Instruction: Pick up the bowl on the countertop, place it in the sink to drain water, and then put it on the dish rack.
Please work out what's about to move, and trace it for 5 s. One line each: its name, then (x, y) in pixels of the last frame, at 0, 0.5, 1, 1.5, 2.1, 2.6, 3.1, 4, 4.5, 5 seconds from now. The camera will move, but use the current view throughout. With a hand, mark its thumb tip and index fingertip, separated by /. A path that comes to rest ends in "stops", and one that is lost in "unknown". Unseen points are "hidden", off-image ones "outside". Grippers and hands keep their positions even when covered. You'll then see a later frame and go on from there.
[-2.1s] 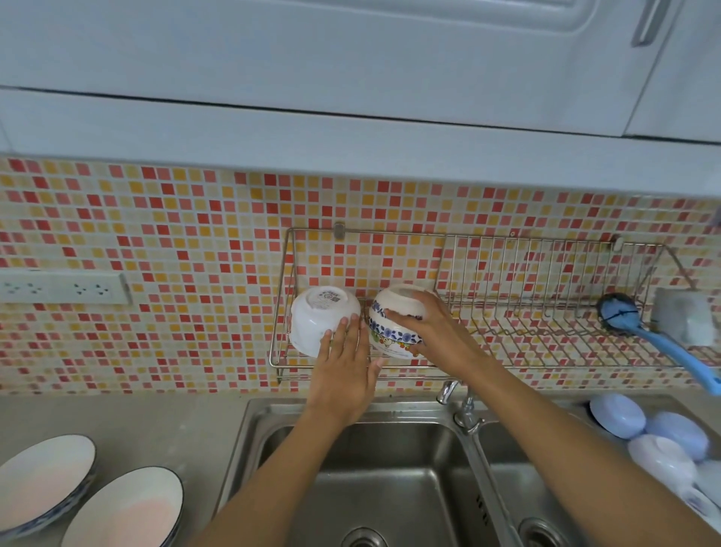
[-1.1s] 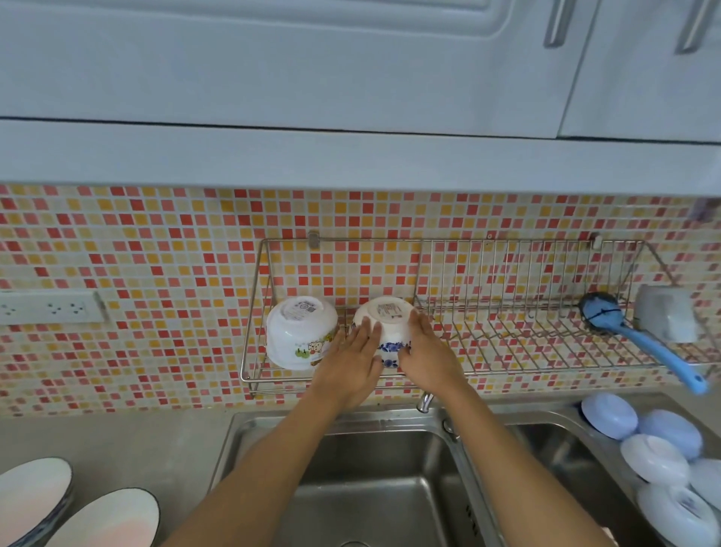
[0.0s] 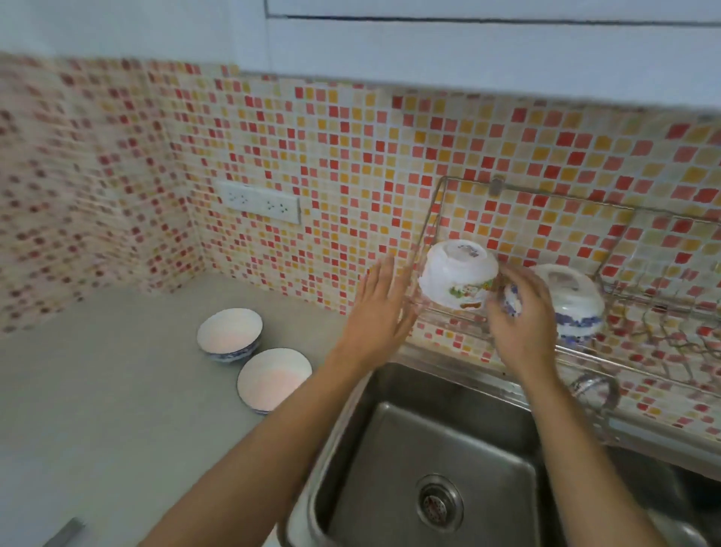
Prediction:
white bowl with blue geometric band: (274, 380) (274, 380) (276, 382) (323, 407) (458, 487) (474, 506) (460, 491) (518, 484) (544, 349) (538, 246)
left hand: (423, 303)/(407, 259) (246, 342)/(244, 330) (241, 380)/(244, 371) (285, 391)/(294, 380) (404, 474)/(403, 446) outside/(377, 504) outside/(375, 504) (394, 489)/(388, 443) (430, 318)/(423, 277) (429, 318)/(421, 286)
right hand: (487, 294)/(501, 268) (305, 349)/(313, 326) (296, 402)/(306, 385) (327, 436)/(333, 420) (473, 532)/(469, 505) (500, 546)/(510, 486) (475, 535)/(482, 467) (533, 538)/(562, 494) (551, 395)/(563, 358) (536, 264)/(581, 230)

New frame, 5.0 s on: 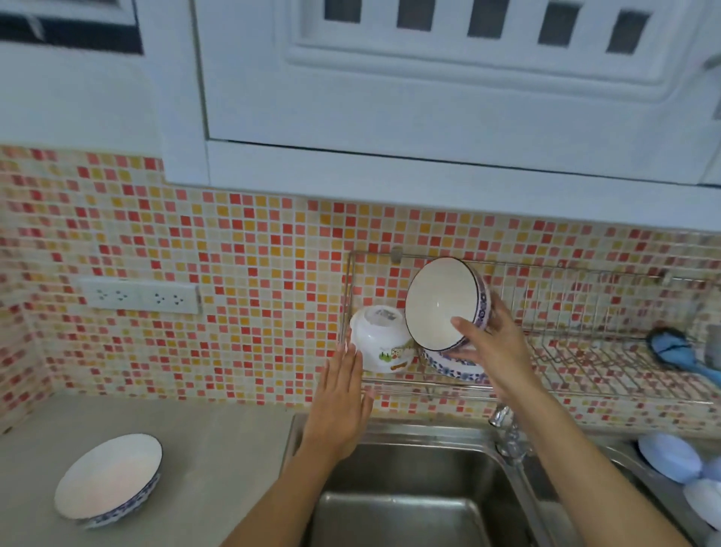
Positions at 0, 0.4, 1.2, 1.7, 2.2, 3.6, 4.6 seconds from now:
white bowl with blue geometric band: (447, 305) (417, 293) (382, 333) stops
white bowl with blue floral pattern: (109, 479) (109, 479) (109, 479) (109, 479) (109, 479) (113, 476) (242, 488)
left hand: (371, 389)/(355, 358) (371, 387)/(358, 350) (367, 386)/(356, 349) (392, 369)/(377, 331) (402, 345)/(382, 310) (66, 487)/(42, 478) (189, 483)/(199, 467)
right hand: (454, 322)/(476, 289) (411, 321)/(426, 269) (384, 365)/(374, 324) (450, 350)/(462, 316) (459, 357)/(483, 329) (125, 486)/(152, 469) (252, 526)/(247, 506)

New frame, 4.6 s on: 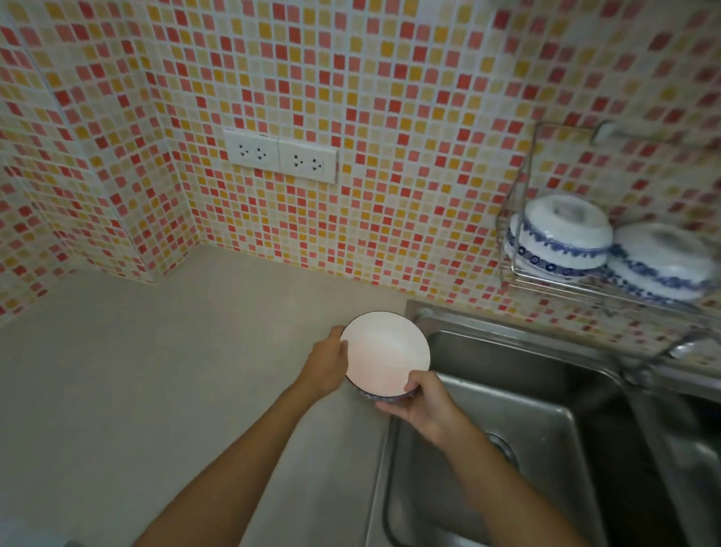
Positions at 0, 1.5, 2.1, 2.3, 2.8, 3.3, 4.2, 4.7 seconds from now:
white bowl with blue floral pattern: (385, 355) (575, 481) outside outside outside outside (682, 248) (698, 250)
left hand: (341, 341)/(344, 329) (493, 504)/(458, 462) (582, 369)/(569, 321) (637, 309)/(630, 256) (651, 284)/(616, 233) (638, 281)/(613, 233) stops
right hand: (404, 389)/(390, 370) (602, 529)/(606, 465) outside outside outside outside (680, 293)/(679, 237) (673, 276)/outside

